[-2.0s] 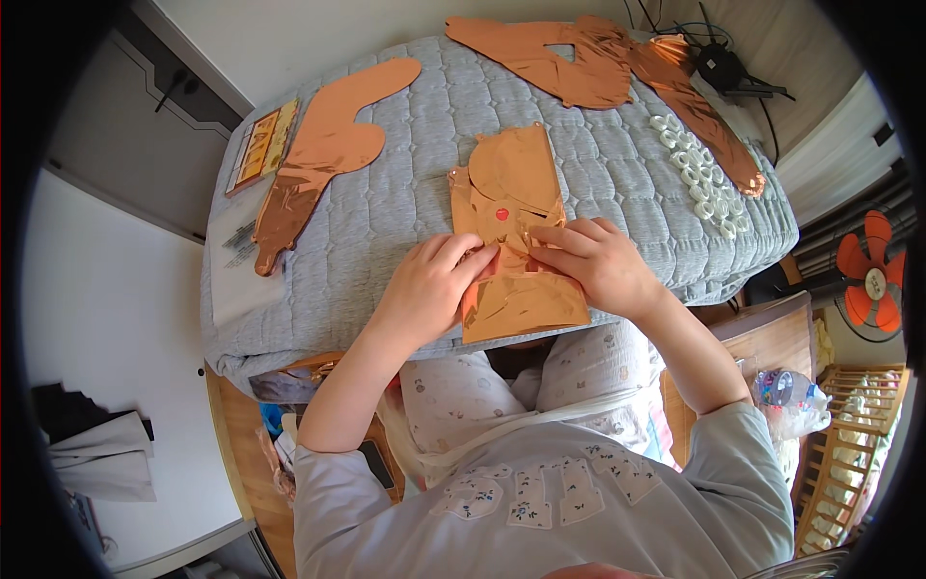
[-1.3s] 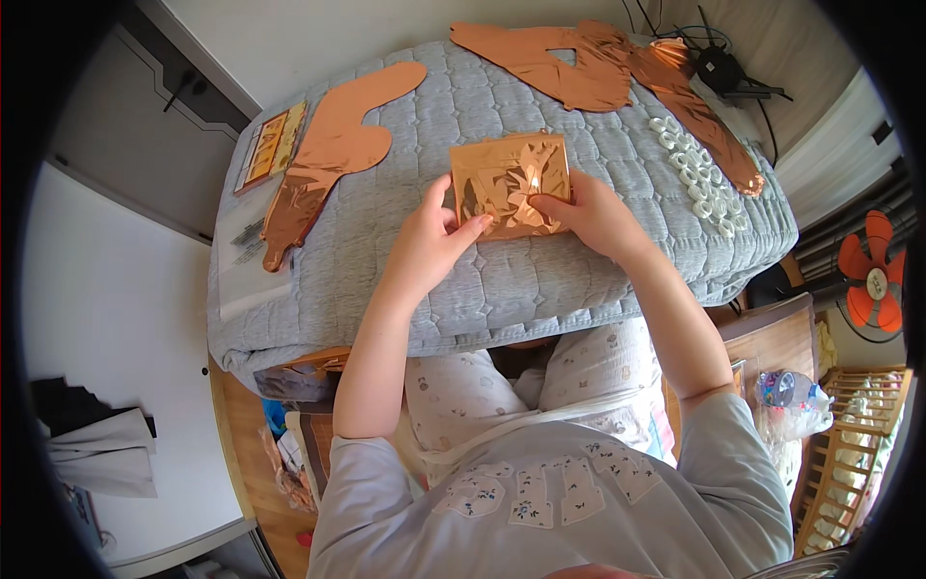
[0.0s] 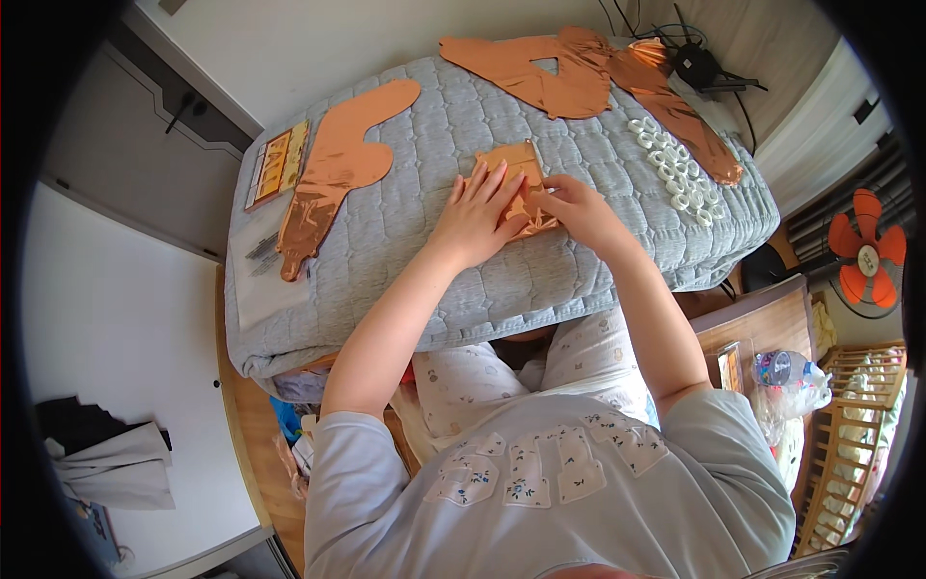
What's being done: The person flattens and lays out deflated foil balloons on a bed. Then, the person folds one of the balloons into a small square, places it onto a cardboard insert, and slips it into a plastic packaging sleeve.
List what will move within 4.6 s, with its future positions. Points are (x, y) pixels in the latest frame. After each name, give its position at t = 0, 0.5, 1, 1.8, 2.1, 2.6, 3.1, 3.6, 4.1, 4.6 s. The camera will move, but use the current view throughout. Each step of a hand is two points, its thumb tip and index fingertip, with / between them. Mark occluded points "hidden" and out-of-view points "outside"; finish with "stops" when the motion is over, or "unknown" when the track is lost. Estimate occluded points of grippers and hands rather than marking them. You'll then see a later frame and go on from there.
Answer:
folded copper foil balloon: (514, 191) (514, 193) (514, 195) (513, 197) (514, 196) (512, 193) (499, 199) stops
right hand: (534, 197)/(542, 191) (552, 225)/(558, 205) (567, 224)/(569, 208) (554, 234)/(566, 234) (561, 238)/(573, 235) (514, 192)/(519, 167) (504, 208)/(512, 165) (501, 219)/(514, 165) (510, 257)/(515, 164) (507, 257)/(513, 164)

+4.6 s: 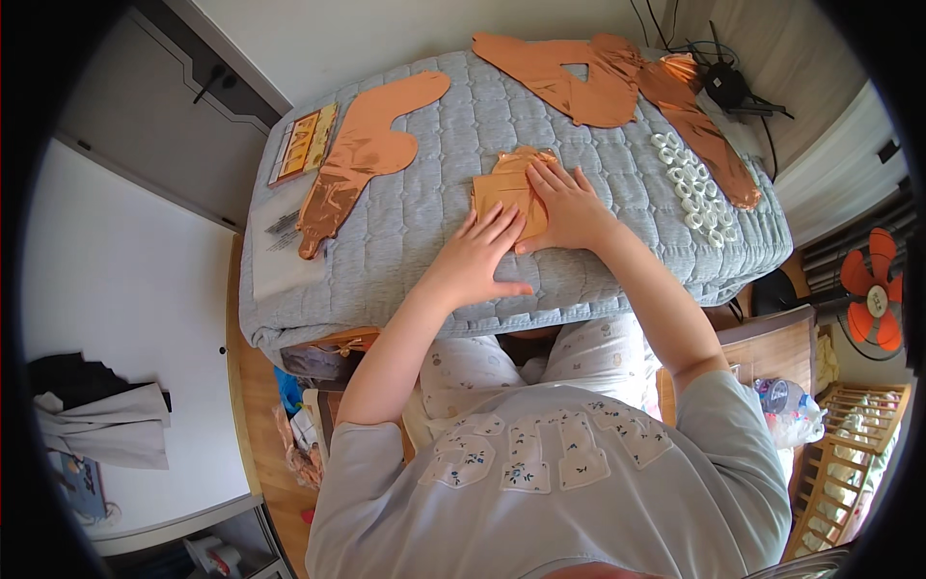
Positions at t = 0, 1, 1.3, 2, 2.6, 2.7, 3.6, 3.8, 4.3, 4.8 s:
folded copper foil balloon: (514, 195) (530, 268) (524, 255) (520, 237) (531, 241) stops
left hand: (528, 294)/(520, 217) (490, 301)/(511, 280) (485, 241)/(497, 213) (502, 218)/(513, 179) (516, 235)/(532, 192) (517, 235)/(532, 188) (516, 230)/(524, 179) stops
right hand: (519, 256)/(535, 165) (576, 288)/(548, 245) (567, 262)/(567, 208) (549, 233)/(552, 188) (565, 218)/(556, 189) (568, 205)/(556, 185) (554, 199)/(545, 191) (551, 201)/(543, 192) stops

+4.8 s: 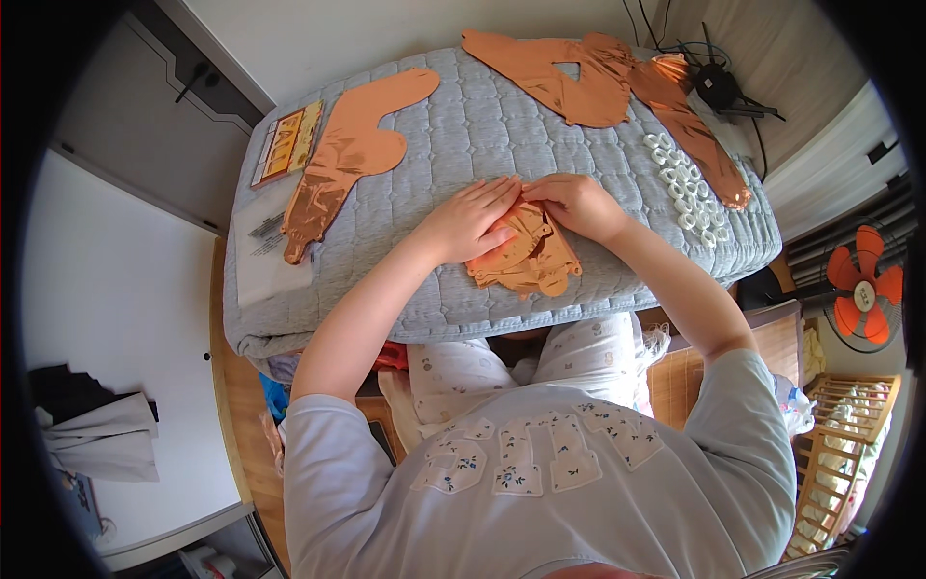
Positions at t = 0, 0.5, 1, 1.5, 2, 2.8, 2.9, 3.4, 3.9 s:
left hand: (510, 233)/(518, 183) (510, 232)/(518, 185) (512, 231)/(521, 185) (525, 220)/(538, 186) (524, 228)/(539, 187) (513, 252)/(538, 191) (510, 248)/(536, 191) (511, 240)/(537, 185) (502, 225)/(533, 201)
right hand: (543, 205)/(529, 195) (542, 207)/(528, 196) (546, 208)/(535, 199) (550, 217)/(535, 207) (556, 240)/(540, 221) (552, 251)/(547, 242) (548, 245)/(545, 238) (532, 234)/(527, 214) (533, 238)/(537, 223)

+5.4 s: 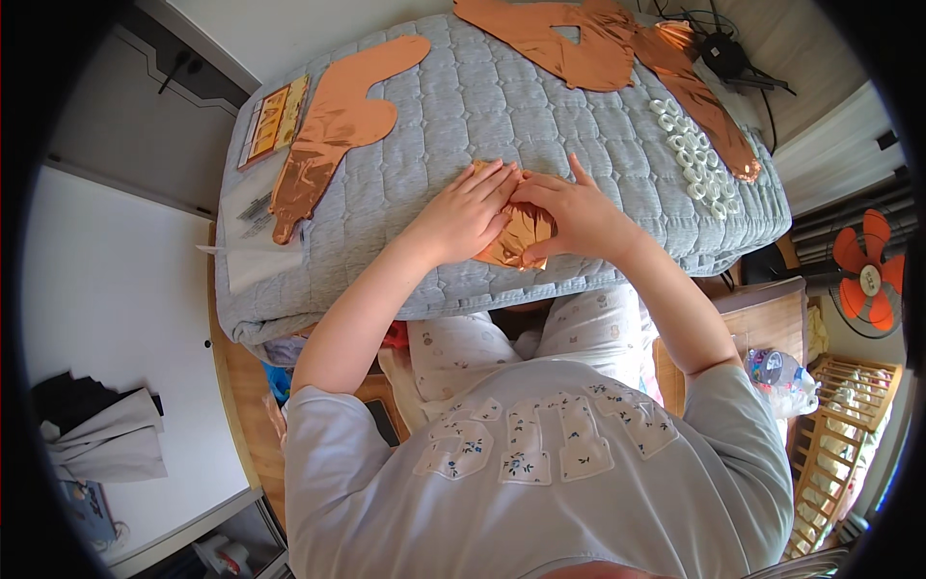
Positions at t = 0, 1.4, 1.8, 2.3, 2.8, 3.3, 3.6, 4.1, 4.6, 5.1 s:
folded copper foil balloon: (514, 220) (507, 209) (508, 209) (507, 212) (509, 209) (506, 207) (508, 207) (509, 246) (574, 161) (566, 169)
left hand: (503, 216)/(517, 173) (471, 253)/(487, 179) (468, 255)/(487, 180) (463, 259)/(487, 181) (472, 255)/(497, 195) (494, 286)/(505, 224) (495, 277)/(505, 227) (497, 294)/(507, 268) (327, 112)/(320, 104) (291, 124)/(283, 131)
right hand: (529, 245)/(514, 196) (522, 219)/(524, 212) (531, 220)/(527, 215) (522, 213)/(516, 205) (519, 212)/(513, 203) (527, 222)/(519, 198) (547, 264)/(526, 218) (546, 279)/(536, 264) (598, 174)/(596, 165) (594, 179)/(585, 160)

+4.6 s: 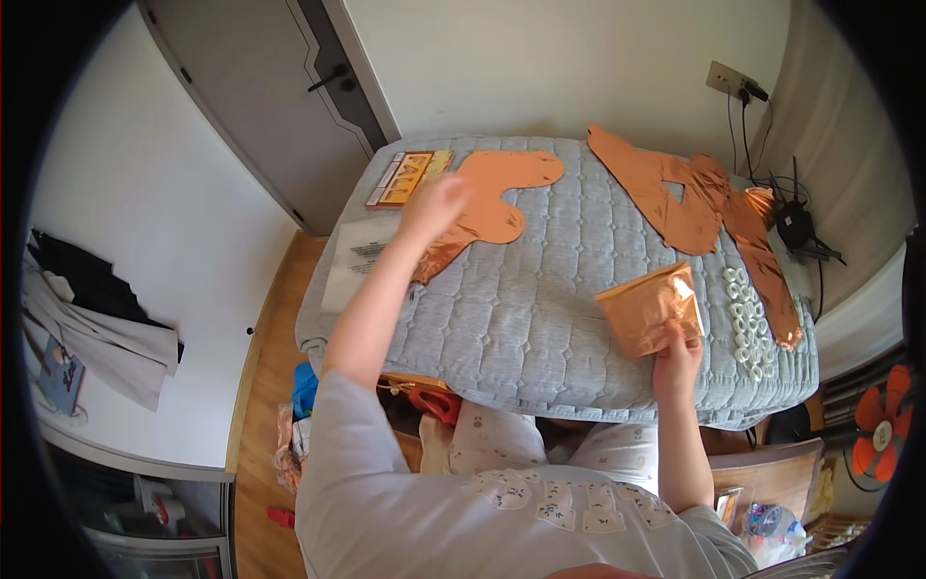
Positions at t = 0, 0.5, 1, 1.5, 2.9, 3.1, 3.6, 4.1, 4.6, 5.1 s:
folded copper foil balloon: (651, 310) (644, 315) (819, 329) (753, 250) (674, 279) (652, 311) (643, 318) (647, 324) stops
cardboard insert with printed front: (407, 179) (403, 175) (439, 116) (609, 289) (634, 332) stops
left hand: (466, 197)/(460, 186) (420, 186)/(410, 189) (397, 138)/(391, 125) (571, 308)/(574, 278) (593, 341)/(600, 296) (592, 343)/(601, 293) (609, 332)/(614, 285) (641, 344)/(652, 293) (636, 351)/(657, 311) (618, 364)/(651, 329)
right hand: (667, 325)/(668, 316) (664, 329)/(660, 311) (824, 340)/(820, 322) (771, 251)/(760, 255) (693, 270)/(685, 259) (670, 297)/(668, 283) (659, 309)/(662, 283) (656, 317)/(668, 273) (656, 350)/(665, 293) (666, 371)/(666, 293)

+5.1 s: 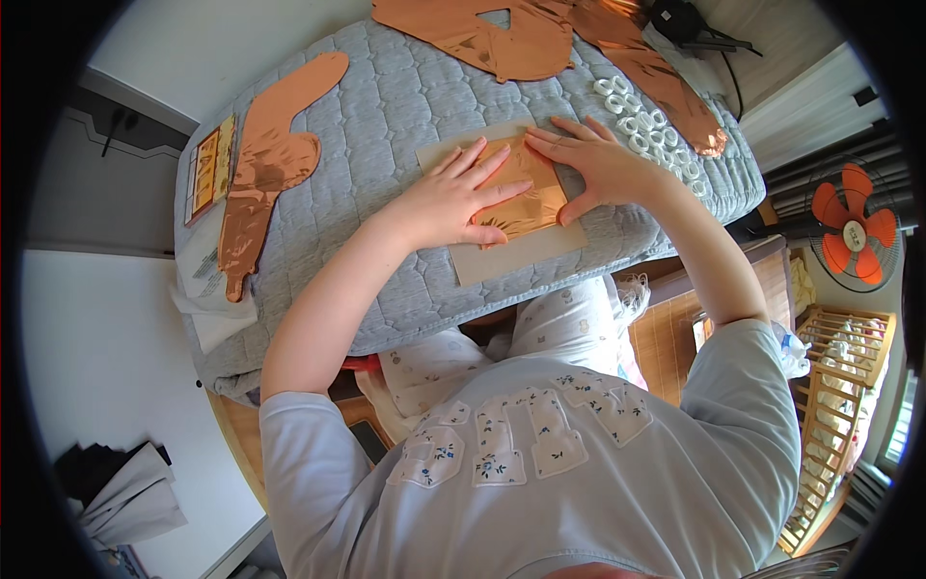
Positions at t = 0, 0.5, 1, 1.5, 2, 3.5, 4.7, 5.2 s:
folded copper foil balloon: (514, 190) (513, 190) (514, 187) (495, 191) (497, 194) (501, 177) stops
clear plastic packaging sleeve: (210, 278) (210, 278) (210, 278) (210, 278) (210, 278) (210, 278) (406, 294) (401, 224)
left hand: (501, 243)/(525, 186) (487, 255)/(522, 186) (482, 254)/(520, 183) (491, 252)/(497, 168) (490, 250)/(477, 174) (193, 312)/(169, 330) (388, 345)/(385, 342) (437, 354)/(431, 320)
right hand: (565, 227)/(527, 137) (570, 229)/(529, 136) (540, 193)/(522, 116) (485, 210)/(499, 135) (505, 233)/(505, 131) (486, 226)/(467, 157) (483, 228)/(467, 160) (475, 234)/(464, 162)

